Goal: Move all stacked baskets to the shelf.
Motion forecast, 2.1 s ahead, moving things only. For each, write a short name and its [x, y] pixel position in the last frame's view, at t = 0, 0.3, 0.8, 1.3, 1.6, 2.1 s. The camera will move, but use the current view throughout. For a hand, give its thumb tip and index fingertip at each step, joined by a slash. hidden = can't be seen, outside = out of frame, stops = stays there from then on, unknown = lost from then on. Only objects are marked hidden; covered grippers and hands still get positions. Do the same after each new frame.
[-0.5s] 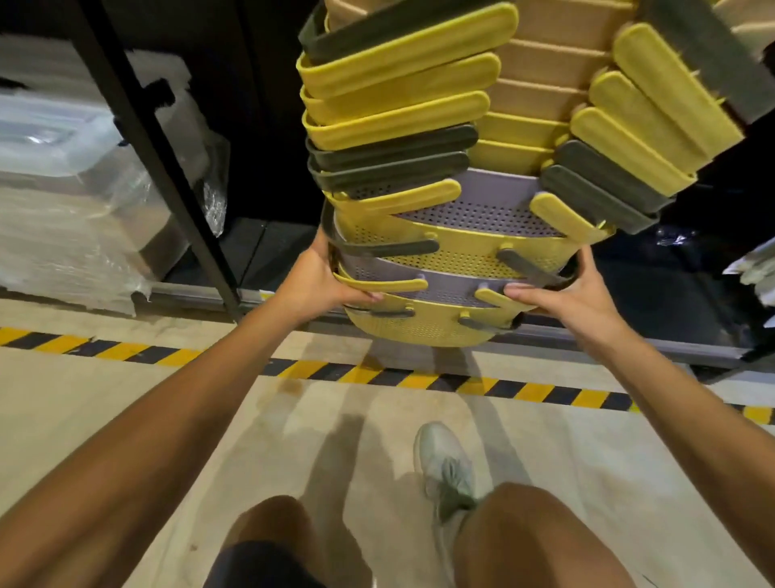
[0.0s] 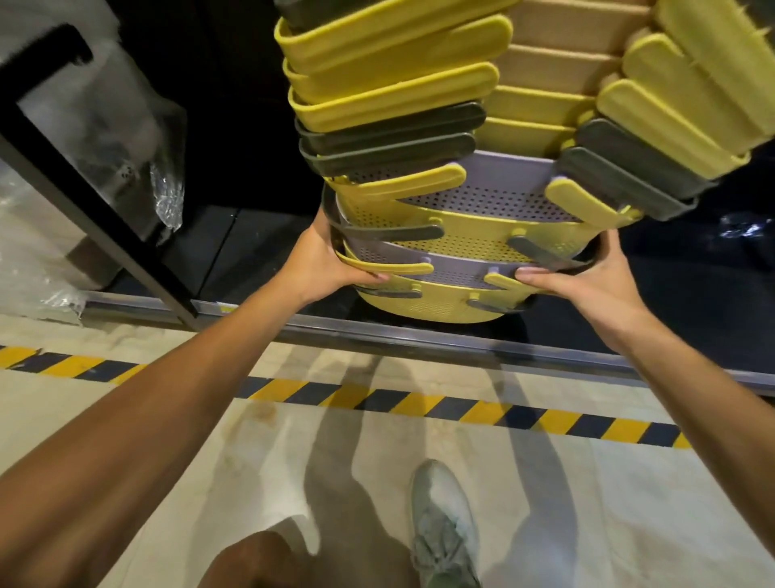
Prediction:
stack of colorful plastic baskets: [490, 167] [494, 167] [495, 156] [486, 151] stops
left hand: [389, 279]/[353, 204] [398, 278]/[369, 214] [403, 275]/[370, 210] [391, 267]/[366, 209] [392, 267]/[366, 210] [376, 285]/[361, 233]
right hand: [520, 278]/[564, 213] [517, 275]/[558, 217] [518, 259]/[563, 204] [512, 255]/[565, 205] [514, 251]/[563, 203] [525, 277]/[573, 212]

